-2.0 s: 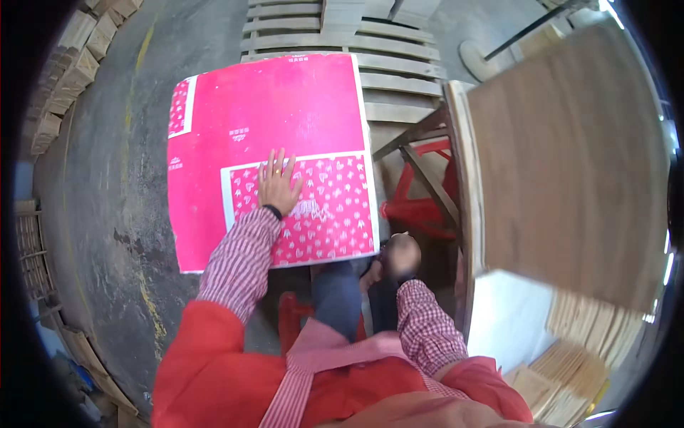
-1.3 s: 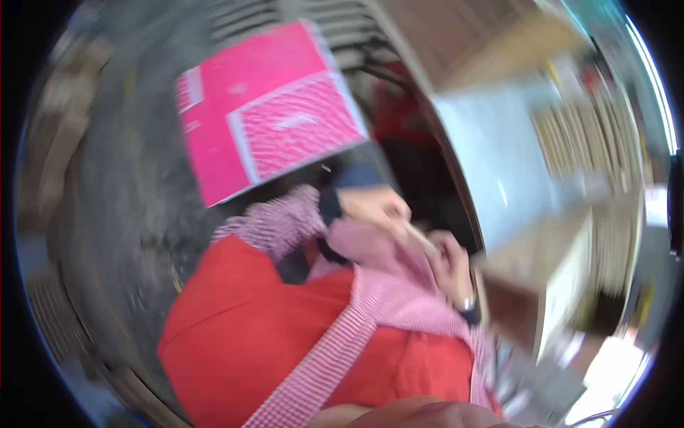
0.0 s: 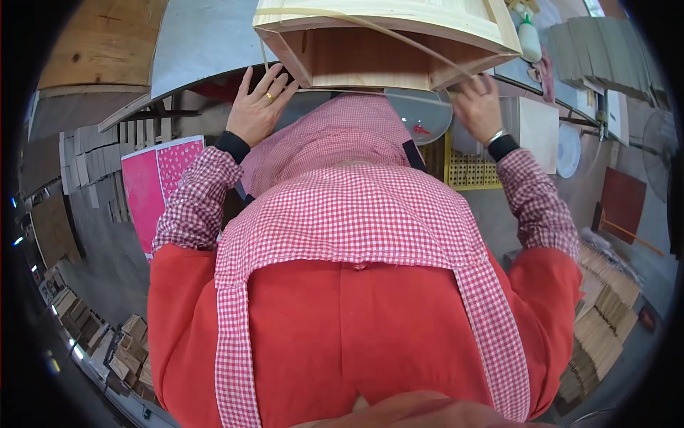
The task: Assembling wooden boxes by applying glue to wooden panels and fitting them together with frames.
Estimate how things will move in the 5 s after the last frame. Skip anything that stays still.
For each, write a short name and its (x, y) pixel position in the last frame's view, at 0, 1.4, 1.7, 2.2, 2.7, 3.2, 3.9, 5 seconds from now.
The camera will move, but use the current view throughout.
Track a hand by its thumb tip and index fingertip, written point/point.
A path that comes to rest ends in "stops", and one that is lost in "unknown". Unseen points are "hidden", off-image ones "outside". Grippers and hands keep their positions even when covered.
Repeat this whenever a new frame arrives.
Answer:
wooden box: (385, 37) (383, 36) (382, 35) outside outside outside outside outside
tan rubber band: (369, 26) (384, 29) (385, 18) (389, 34) (376, 46) (372, 78) hidden hidden
left hand: (282, 102)/(295, 82) (282, 100)/(301, 81) (280, 100)/(299, 80) (256, 67)/(264, 41) outside outside outside unknown
right hand: (458, 100)/(461, 99) (461, 92)/(465, 94) (457, 91)/(460, 90) (493, 68)/(493, 46) outside outside outside outside

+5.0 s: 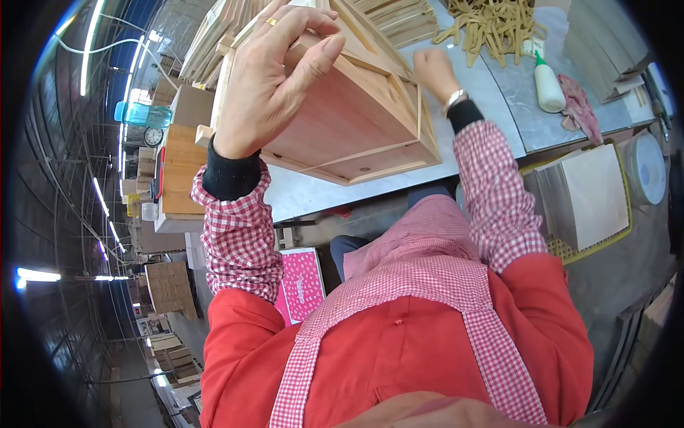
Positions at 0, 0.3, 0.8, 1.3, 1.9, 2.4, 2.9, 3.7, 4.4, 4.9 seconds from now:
wooden box: (337, 102) (337, 104) (312, 154) (333, 101) (342, 81) (300, 62) (306, 71) (322, 81) (308, 68) (332, 70)
left hand: (337, 45)/(338, 30) (338, 38)/(337, 31) (210, 63)/(189, 36) (303, 125)/(318, 129) (274, 98)/(278, 108) (241, 155)/(230, 142) (226, 56)/(245, 48) (238, 48)/(265, 45) (213, 101)/(237, 93) (244, 31)/(268, 28)
right hand: (416, 53)/(417, 63) (408, 53)/(413, 64) (319, 20)/(318, 12) (334, 5)/outside outside (373, 27)/(374, 31) outside outside outside outside

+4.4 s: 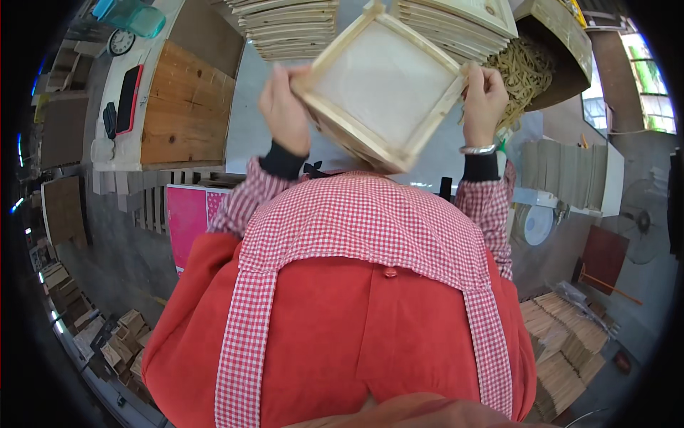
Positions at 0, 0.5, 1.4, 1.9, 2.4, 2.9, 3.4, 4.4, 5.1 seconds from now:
wooden box: (379, 91) (393, 103) (366, 104) (356, 105) (390, 103) (390, 103) (390, 103) (390, 103) (399, 105)
tan rubber band: hidden hidden hidden (470, 87) (509, 54) (406, 90) (403, 32) (316, 75) hidden
left hand: (276, 70)/(306, 75) (347, 8)/(367, 22) (326, 6)/(341, 27) (319, 6)/(335, 29) (408, 25)/outside (366, 103)/(346, 93) (325, 44)/(311, 37) (311, 149)/(304, 133) (364, 62)/(358, 48)
right hand: (474, 66)/(469, 77) (474, 57)/(470, 71) (455, 109)/(457, 109) (468, 92)/(471, 94) (505, 55)/(507, 58) (454, 124)/(472, 116) (488, 79)/(506, 86) (447, 171)/(459, 171) (333, 136)/(350, 132)

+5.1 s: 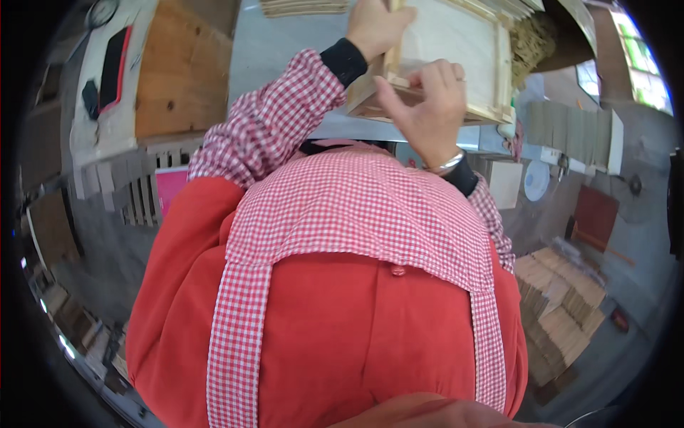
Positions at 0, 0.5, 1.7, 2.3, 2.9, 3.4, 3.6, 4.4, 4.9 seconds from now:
wooden box: (444, 59) (438, 61) (411, 61) (407, 50) (414, 64) (405, 52) (395, 55) (487, 108) (488, 62)
left hand: (406, 14)/(393, 1) outside (360, 16)/outside outside (382, 44)/(371, 22) (363, 18)/(364, 22) (331, 11)/(343, 23) (492, 40)/(508, 35) outside/(443, 17)
right hand: (389, 84)/(413, 80) (444, 126)/(447, 128) (476, 56)/(484, 39) (452, 115)/(434, 116) (465, 85)/(472, 68) (463, 66)/(461, 56) (475, 67)/(454, 63) (531, 178)/(526, 153) (526, 158)/(525, 132)

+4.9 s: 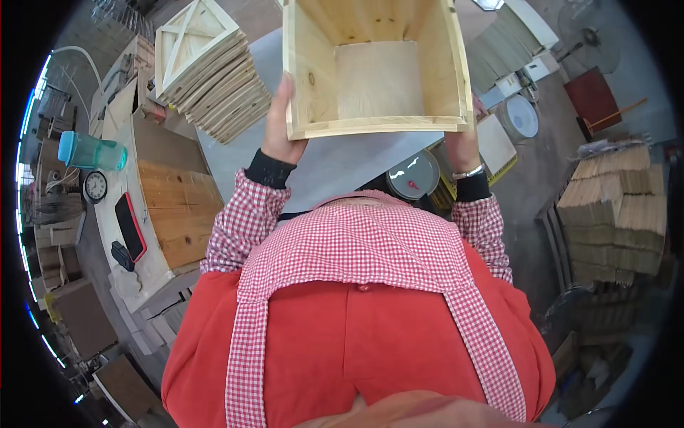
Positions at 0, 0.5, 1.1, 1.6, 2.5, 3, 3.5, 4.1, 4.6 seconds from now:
wooden box: (376, 66) (327, 66) (302, 92) (284, 116) (313, 163) (295, 343) (244, 367) (214, 349) (221, 347)
left hand: (279, 75)/(315, 67) (264, 97)/(250, 90) (298, 73)/(273, 52) (311, 73)/(289, 63) (283, 150)/(282, 147) (319, 376)/(304, 369) (256, 362)/(252, 355) (213, 336)/(216, 338) (223, 326)/(220, 331)
right hand: (466, 105)/(453, 87) (414, 64)/(400, 57) (380, 35)/(371, 19) (328, 135)/(294, 129) (322, 172)/(281, 183) (269, 189)/(246, 194) (298, 182)/(293, 177) (364, 170)/(365, 163) (392, 178)/(395, 171)

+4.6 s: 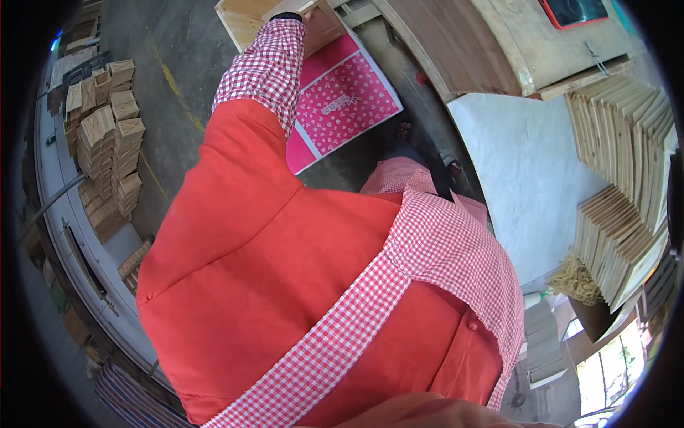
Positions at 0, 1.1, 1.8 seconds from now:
wooden box: (278, 21) (434, 112) (434, 112)
framed wooden panel: hidden (642, 266) (592, 294)
left hand: (305, 14)/(294, 8) (637, 251)/(632, 243) (566, 291)/(577, 301)
right hand: (492, 254)/(495, 252) (615, 299)/(611, 297) (546, 317)/(546, 315)

